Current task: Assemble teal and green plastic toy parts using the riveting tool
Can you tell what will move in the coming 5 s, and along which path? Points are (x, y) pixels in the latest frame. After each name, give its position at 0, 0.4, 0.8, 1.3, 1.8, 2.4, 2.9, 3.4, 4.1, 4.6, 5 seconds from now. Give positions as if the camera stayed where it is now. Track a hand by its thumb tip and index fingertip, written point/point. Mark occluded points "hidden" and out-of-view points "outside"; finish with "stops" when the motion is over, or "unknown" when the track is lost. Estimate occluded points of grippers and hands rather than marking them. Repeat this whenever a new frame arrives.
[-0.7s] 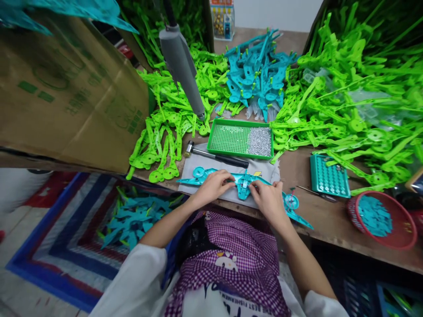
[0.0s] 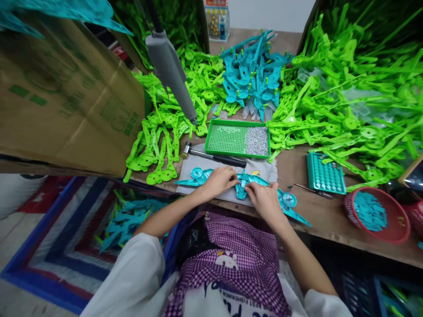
long teal plastic bow-shaped toy body: (242, 183) (242, 182) (242, 183) (241, 183) (240, 184) (242, 184) (251, 186) stops
left hand: (238, 180)/(236, 180) (230, 179)/(228, 180) (229, 177)/(227, 178) (211, 172)/(210, 172) (195, 172)/(196, 170) (167, 160)/(160, 160) (186, 173)/(181, 167) (189, 172)/(192, 156) (181, 167)/(187, 163) (183, 177)/(189, 180) (180, 175)/(189, 167)
right hand: (248, 188)/(248, 188) (252, 185)/(248, 183) (250, 183)/(248, 183) (250, 193)/(243, 188) (277, 212)/(279, 206) (248, 173)/(249, 173) (263, 183)/(265, 180) (265, 201)/(266, 201) (312, 176)/(310, 176) unknown

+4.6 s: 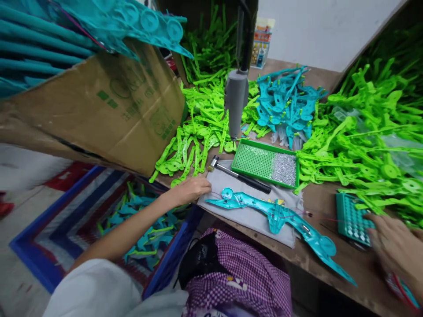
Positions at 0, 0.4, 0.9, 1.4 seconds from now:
left hand: (208, 189)/(212, 192) (206, 186)/(215, 180) (207, 155)/(205, 145) (186, 175)/(191, 172)

